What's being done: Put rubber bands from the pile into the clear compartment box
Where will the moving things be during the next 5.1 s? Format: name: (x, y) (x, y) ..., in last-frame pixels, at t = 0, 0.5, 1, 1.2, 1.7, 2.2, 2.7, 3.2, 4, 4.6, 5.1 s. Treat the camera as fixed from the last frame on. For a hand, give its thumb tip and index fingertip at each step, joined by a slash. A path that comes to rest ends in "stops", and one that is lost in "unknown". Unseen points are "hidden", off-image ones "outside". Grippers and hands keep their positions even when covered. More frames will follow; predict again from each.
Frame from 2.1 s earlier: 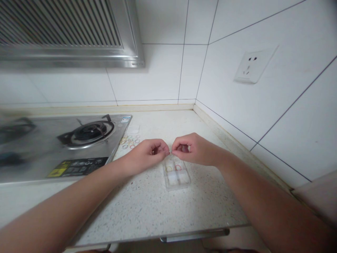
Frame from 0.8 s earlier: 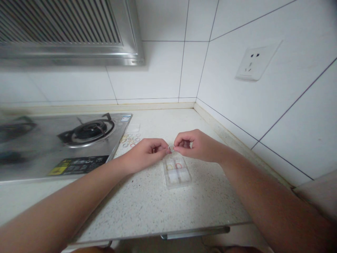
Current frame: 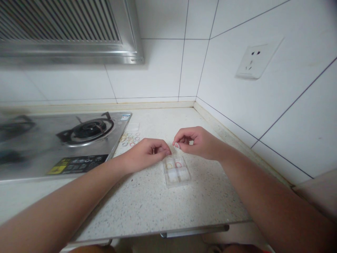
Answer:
pale blue rubber band: (176, 145) (171, 145) (170, 144) (171, 144) (170, 147) (170, 145) (171, 146) (171, 146) (171, 176) stops
left hand: (168, 153)/(169, 157) (170, 150)/(171, 153) (168, 142)/(168, 152) (169, 145)/(168, 151) (168, 146)/(167, 151) (169, 145)/(168, 152) (169, 148)/(168, 151) (168, 148)/(167, 153) (161, 133)/(163, 144) (161, 134)/(163, 145) (159, 135)/(161, 144)
right hand: (177, 146)/(175, 147) (175, 147)/(175, 146) (175, 146)/(174, 144) (176, 146)/(174, 145) (175, 151)/(170, 142) (174, 150)/(170, 144) (175, 150)/(172, 144) (175, 145)/(176, 147) (174, 176)/(176, 176) (177, 171)/(180, 175) (182, 154)/(175, 160)

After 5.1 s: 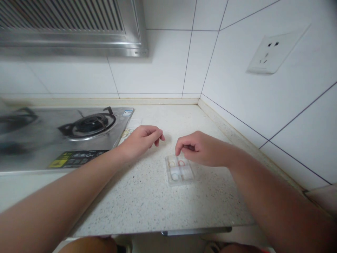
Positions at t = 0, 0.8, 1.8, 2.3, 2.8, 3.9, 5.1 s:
pale purple rubber band: hidden hidden hidden hidden (139, 135) (167, 142) (175, 143)
left hand: (163, 132)/(164, 142) (135, 119)/(133, 124) (139, 134)/(139, 133) (138, 134)/(138, 134) (139, 134)/(137, 134) (167, 143)/(167, 144) (172, 144)/(171, 146)
right hand: (186, 152)/(178, 158) (190, 143)/(184, 145) (186, 145)/(185, 148) (187, 145)/(185, 149) (187, 145)/(185, 149) (178, 146)/(176, 149) (178, 142)/(177, 144)

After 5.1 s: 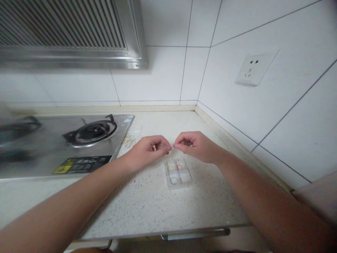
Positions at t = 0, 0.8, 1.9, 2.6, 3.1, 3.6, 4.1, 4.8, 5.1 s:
pale purple rubber band: (173, 148) (175, 143) (172, 148) (173, 146) (175, 157) (180, 165) stops
left hand: (170, 148)/(170, 151) (170, 148)/(169, 150) (172, 150)/(169, 153) (168, 146)/(168, 150) (167, 147)/(168, 150) (167, 148)/(168, 152) (169, 149)/(168, 154) (161, 141)/(160, 144) (143, 130)/(141, 133)
right hand: (175, 146)/(175, 149) (178, 141)/(179, 145) (175, 147)/(174, 148) (177, 146)/(177, 148) (180, 157)/(181, 159) (185, 164)/(186, 165) (186, 165)/(187, 167) (182, 152)/(185, 155) (184, 149)/(185, 152)

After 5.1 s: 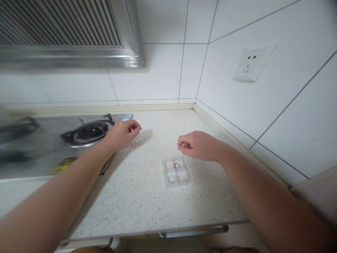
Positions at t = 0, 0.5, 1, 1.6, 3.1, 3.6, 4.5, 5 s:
peach rubber band: hidden hidden (140, 141) (144, 141) (169, 144) (170, 144) (168, 146) (172, 145)
left hand: (140, 129)/(139, 132) (142, 140)/(141, 141) (140, 141)/(139, 142) (145, 140)/(142, 141) (167, 145)/(166, 145) (168, 147)/(167, 148) (167, 150)/(167, 150) (170, 146)/(168, 154)
right hand: (182, 147)/(183, 150) (182, 148)/(183, 152) (182, 149)/(184, 153) (181, 149)/(183, 152) (171, 144)/(174, 147) (172, 146)/(174, 148) (172, 146)/(173, 147) (173, 149)/(175, 146)

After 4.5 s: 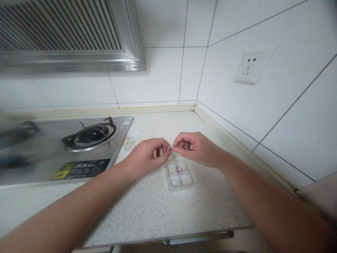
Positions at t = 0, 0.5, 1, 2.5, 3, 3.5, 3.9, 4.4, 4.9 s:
peach rubber band: (171, 149) (175, 148) (173, 150) (173, 149) (173, 148) (175, 147) (187, 142) (179, 150) (178, 163)
right hand: (175, 150)/(175, 150) (176, 152)/(177, 149) (177, 152)/(176, 150) (177, 152)/(178, 151) (177, 151)/(177, 150) (179, 147)/(177, 146) (183, 142)/(181, 144) (182, 148)/(182, 149) (181, 163)/(180, 163)

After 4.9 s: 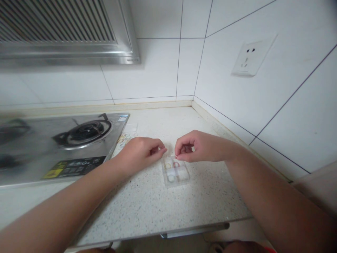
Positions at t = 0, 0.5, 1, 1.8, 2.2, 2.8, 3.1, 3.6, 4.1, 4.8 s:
peach rubber band: (174, 159) (180, 175) stops
yellow rubber band: hidden hidden hidden hidden hidden hidden hidden hidden (131, 135) (144, 135)
left hand: (165, 151)/(163, 153) (164, 153)/(162, 154) (163, 152)/(162, 155) (148, 138)/(146, 139) (131, 135)/(129, 135) (125, 137)/(125, 138) (126, 137)/(128, 138) (127, 138)/(125, 139) (131, 133)/(129, 134) (145, 131)/(144, 135)
right hand: (177, 158)/(176, 158) (187, 176)/(186, 178) (185, 178)/(186, 180) (179, 151)/(180, 155) stops

